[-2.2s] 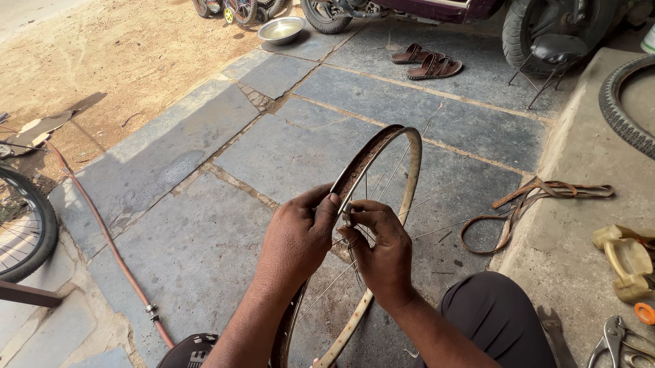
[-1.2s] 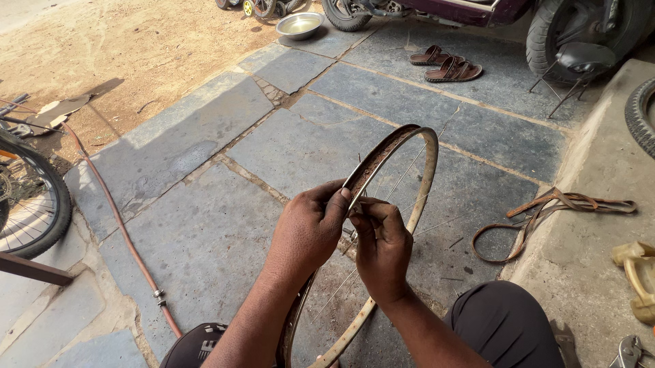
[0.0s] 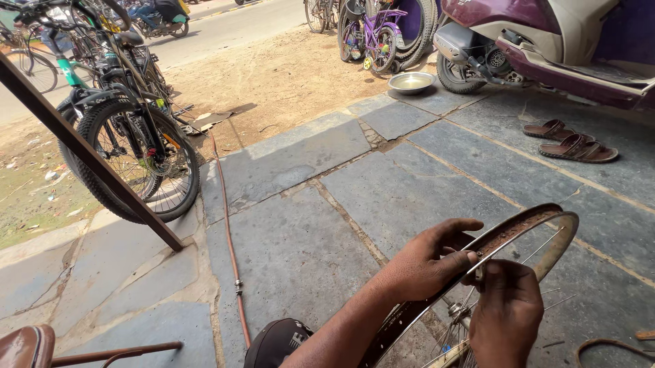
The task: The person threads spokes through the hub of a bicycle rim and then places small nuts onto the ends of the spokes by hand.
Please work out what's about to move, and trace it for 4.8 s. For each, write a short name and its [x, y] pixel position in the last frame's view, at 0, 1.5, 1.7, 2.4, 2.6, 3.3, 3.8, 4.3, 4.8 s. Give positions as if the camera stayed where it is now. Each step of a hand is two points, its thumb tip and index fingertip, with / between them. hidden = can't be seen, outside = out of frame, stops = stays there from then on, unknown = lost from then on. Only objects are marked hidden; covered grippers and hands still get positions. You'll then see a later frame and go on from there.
left hand: [473, 256]/[478, 224] [474, 252]/[475, 234] [468, 253]/[476, 237] [471, 255]/[479, 237] [474, 257]/[476, 238] [476, 259]/[477, 243] [474, 255]/[473, 238] [476, 256]/[479, 239] [473, 253]/[474, 234]
right hand: [494, 263]/[488, 261] [489, 258]/[475, 255] [486, 264]/[479, 263] [490, 258]/[481, 258] [484, 273]/[483, 261] [473, 277]/[484, 261] [472, 276]/[482, 261] [494, 273]/[491, 266] [484, 271]/[484, 265]

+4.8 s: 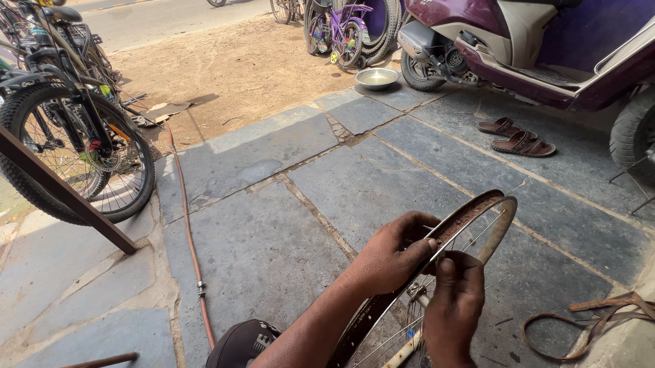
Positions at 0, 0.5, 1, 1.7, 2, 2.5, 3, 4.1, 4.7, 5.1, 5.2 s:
rusty bicycle rim with hub and spokes: [424, 288] [423, 289] [425, 292] [425, 291] [422, 290] [412, 286] [417, 290] [441, 296] [449, 300] [452, 300] [445, 293]
round metal spoke wrench: hidden [437, 261] [437, 262] [438, 263] [439, 264] [440, 267] [454, 260] [462, 286] [485, 288] [501, 302] [554, 342]
left hand: [435, 242]/[435, 224] [438, 241]/[441, 219] [438, 245]/[440, 222] [436, 244]/[432, 218] [435, 243]/[440, 219] [420, 229]/[417, 217] [413, 245]/[421, 224] [446, 270]/[439, 264] [477, 296]/[474, 276] [478, 304]/[477, 249] [459, 290]/[448, 227]
right hand: [445, 259]/[444, 253] [450, 249]/[445, 244] [450, 254]/[445, 248] [445, 263]/[438, 251] [454, 252]/[446, 251] [443, 261]/[439, 253] [464, 259]/[460, 252] [477, 279]/[459, 271] [503, 282]/[483, 274] [519, 300]/[502, 292] [568, 341]/[551, 337]

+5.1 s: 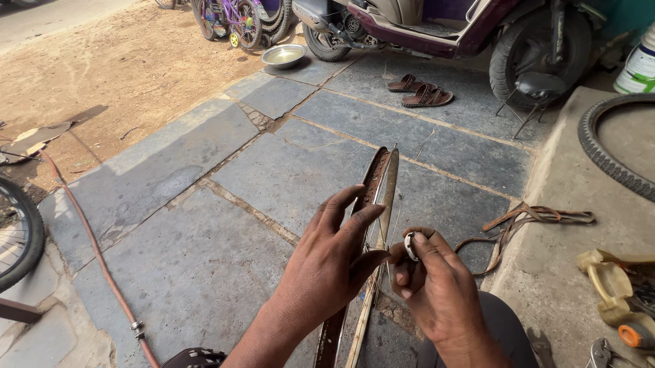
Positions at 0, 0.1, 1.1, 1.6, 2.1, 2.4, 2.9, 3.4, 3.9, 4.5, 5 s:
round metal spoke wrench: [411, 246] [461, 265] [528, 322] [406, 271] [377, 252] [376, 247] [380, 249] [383, 248] [380, 245] [350, 238] [345, 239]
left hand: [383, 257]/[372, 208] [366, 250]/[347, 193] [361, 258]/[359, 231] [336, 217]/[336, 232] [334, 218]/[331, 218] [335, 219]/[332, 214] [335, 217]/[331, 212] [335, 218]/[331, 213] [335, 216]/[332, 213] [339, 217]/[335, 216] [340, 219]/[339, 215]
right hand: [425, 240]/[411, 237] [470, 261]/[458, 262] [533, 318]/[531, 315] [396, 289]/[407, 273] [362, 266]/[374, 253] [363, 261]/[372, 248] [362, 259]/[377, 248] [362, 257]/[380, 247] [363, 256]/[380, 247] [341, 250]/[355, 239] [335, 245]/[344, 229]

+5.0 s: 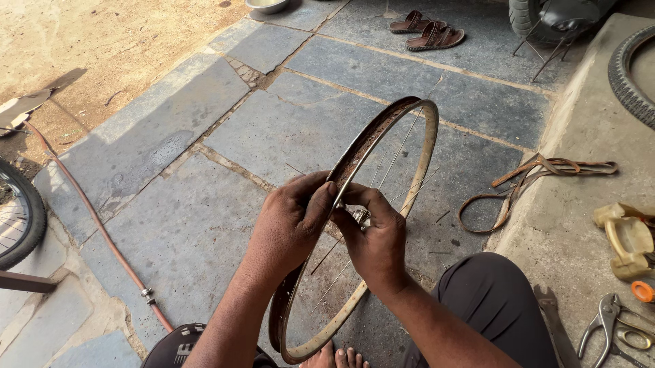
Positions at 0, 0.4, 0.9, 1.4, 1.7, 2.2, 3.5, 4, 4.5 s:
rusty bicycle rim with hub and spokes: [353, 231] [353, 232] [352, 231] [351, 233] [343, 232] [349, 232] [358, 244] [357, 243] [359, 238]
round metal spoke wrench: [342, 205] [340, 203] [337, 201] [344, 200] [339, 192] [349, 199] hidden [363, 205] [362, 201]
left hand: [333, 185]/[333, 179] [328, 186]/[330, 178] [328, 184]/[330, 173] [327, 184]/[333, 169] [323, 177]/[329, 169] [335, 176]/[337, 168] [347, 189]/[349, 182] [345, 197]/[357, 172] [351, 190]/[360, 165]
right hand: [332, 213]/[341, 195] [323, 206]/[335, 198] [336, 203]/[339, 192] [354, 185]/[347, 189] [344, 197]/[345, 193] [336, 199]/[354, 184] [346, 211]/[364, 191] [367, 194]/[361, 190] [375, 185]/[357, 194]

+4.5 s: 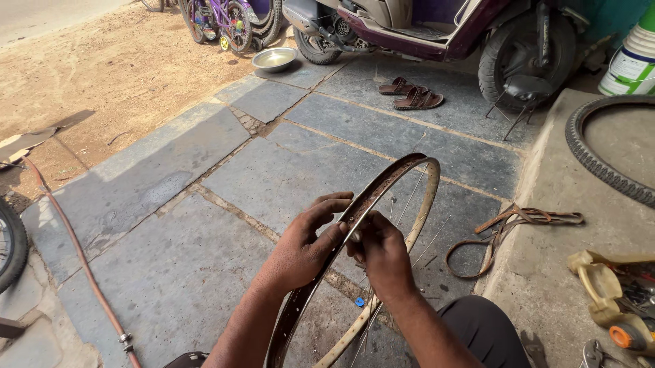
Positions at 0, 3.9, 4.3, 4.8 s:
rusty bicycle rim with hub and spokes: [354, 266] [481, 263] [483, 292] [360, 273]
round metal spoke wrench: [355, 235] hidden [477, 242] [357, 230]
left hand: [347, 223]/[354, 202] [457, 242]/[453, 241] [462, 232]/[467, 230] [342, 228]/[344, 221]
right hand: [367, 220]/[351, 229] outside outside [380, 272]/[387, 244]

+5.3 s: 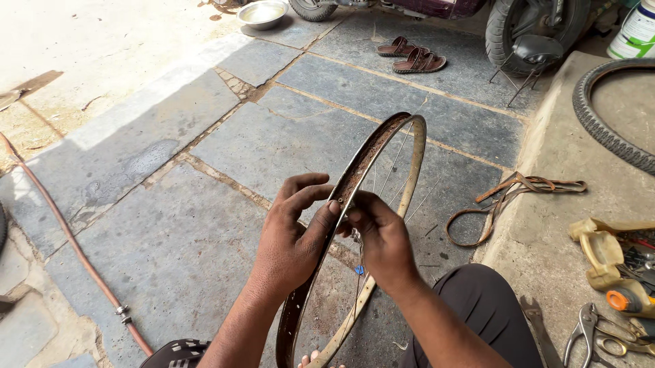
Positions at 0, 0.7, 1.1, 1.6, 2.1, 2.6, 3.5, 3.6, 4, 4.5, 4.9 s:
rusty bicycle rim with hub and spokes: [352, 245] [354, 252] [352, 247] [346, 241] [347, 237] [351, 238] [354, 228] [355, 228] [351, 229] [353, 234] [357, 231]
round metal spoke wrench: [341, 210] [352, 218] hidden hidden hidden hidden [366, 210] stops
left hand: [335, 203]/[334, 189] [340, 209]/[341, 191] [338, 207]/[337, 193] [332, 201]/[332, 185] [337, 202]/[339, 187] [338, 204]/[342, 182] [344, 206]/[347, 182] [343, 204]/[349, 183] [341, 202]/[345, 181] [342, 201]/[343, 181] [345, 205]/[345, 188]
right hand: [350, 211]/[345, 201] [357, 210]/[346, 204] [348, 224]/[344, 208] [346, 219]/[348, 201] [361, 206]/[357, 200] [357, 204]/[355, 200] [365, 195]/[366, 192] [374, 194]/[370, 194] [364, 193]/[363, 191] [365, 195]/[363, 191] [366, 205]/[364, 194]

